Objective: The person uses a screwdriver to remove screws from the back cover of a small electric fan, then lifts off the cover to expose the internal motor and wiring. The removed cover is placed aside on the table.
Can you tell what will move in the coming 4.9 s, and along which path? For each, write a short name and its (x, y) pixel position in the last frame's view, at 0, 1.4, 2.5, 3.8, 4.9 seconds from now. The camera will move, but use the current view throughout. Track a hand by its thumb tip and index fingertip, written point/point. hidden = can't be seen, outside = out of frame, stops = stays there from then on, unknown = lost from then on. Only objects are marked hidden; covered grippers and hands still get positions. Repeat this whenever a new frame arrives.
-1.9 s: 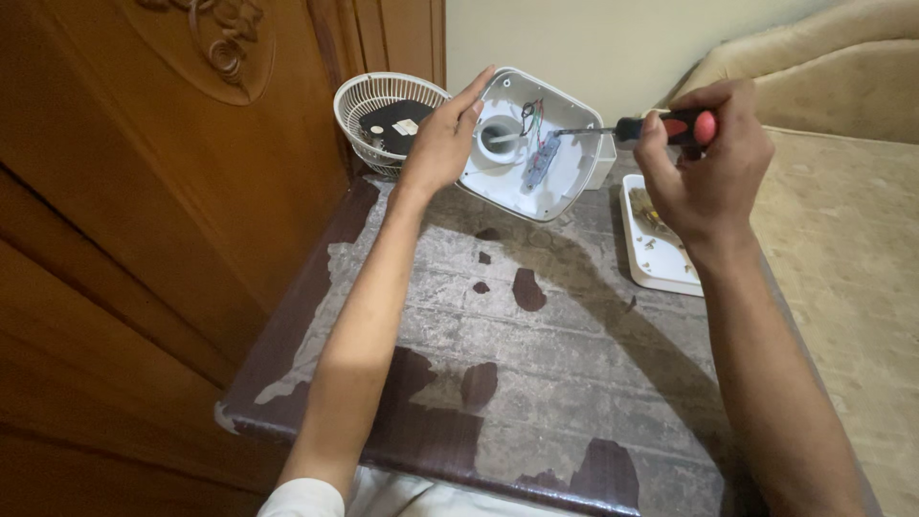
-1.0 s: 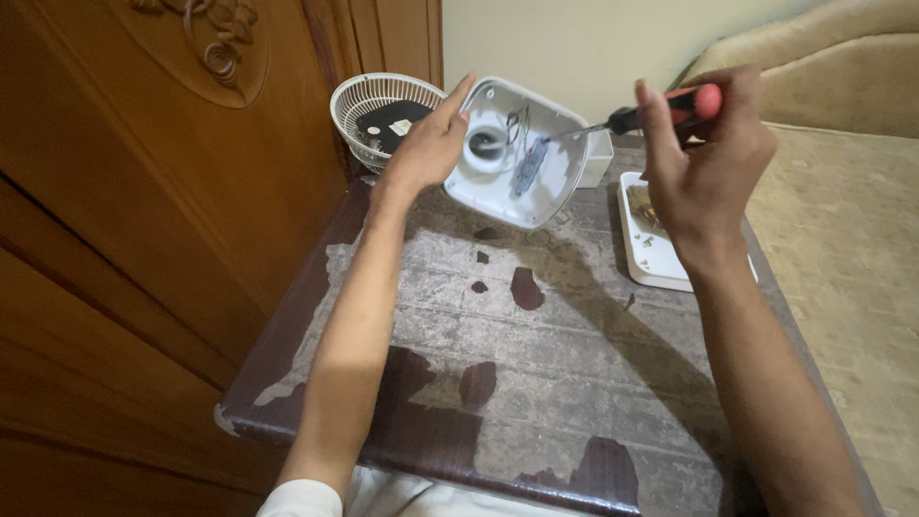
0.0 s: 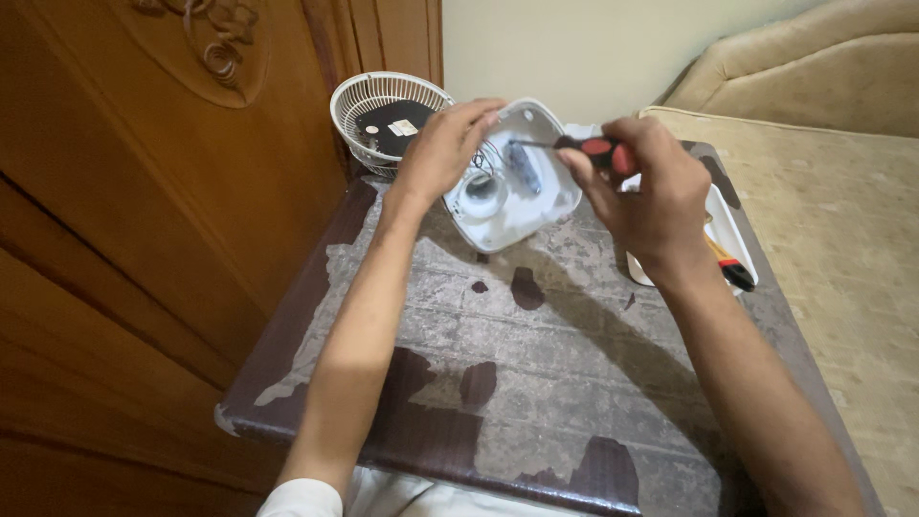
white plastic fan base housing: (511, 178) (535, 180) (537, 177) (537, 167) (540, 170)
left hand: (495, 115)/(504, 100) (522, 128)/(528, 109) (521, 125)/(527, 107) (506, 126)/(535, 95) (533, 146)/(536, 101)
right hand: (565, 158)/(610, 136) (596, 165)/(605, 138) (593, 160)/(632, 109) (583, 149)/(624, 105) (584, 140)/(625, 93)

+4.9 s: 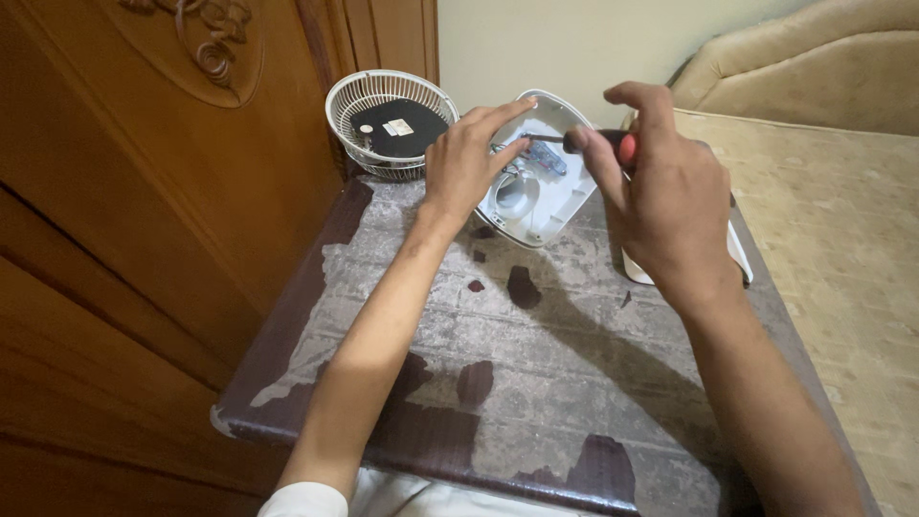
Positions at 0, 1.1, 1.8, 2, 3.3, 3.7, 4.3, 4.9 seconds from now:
left hand: (528, 146)/(531, 101) (538, 170)/(536, 97) (537, 167)/(533, 96) (536, 166)/(532, 96) (532, 163)/(529, 94) stops
right hand: (580, 139)/(620, 92) (592, 131)/(648, 78) (593, 133)/(634, 89) (598, 120)/(642, 76) (581, 138)/(626, 99) (582, 145)/(621, 108) (582, 143)/(628, 94) (588, 140)/(639, 87)

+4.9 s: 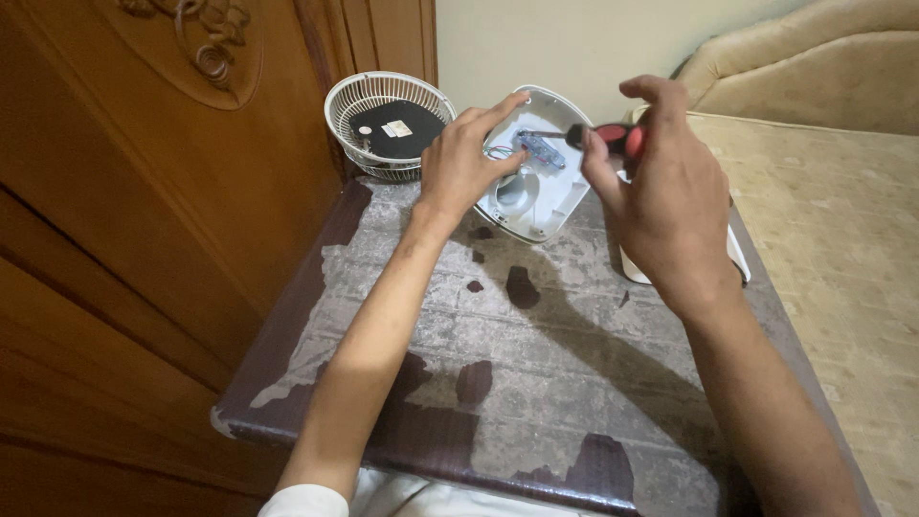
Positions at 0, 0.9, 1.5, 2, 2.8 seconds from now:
right hand: (584, 139)/(634, 87) (584, 137)/(623, 105) (582, 138)/(635, 85) (587, 141)/(639, 87) (585, 149)/(625, 80)

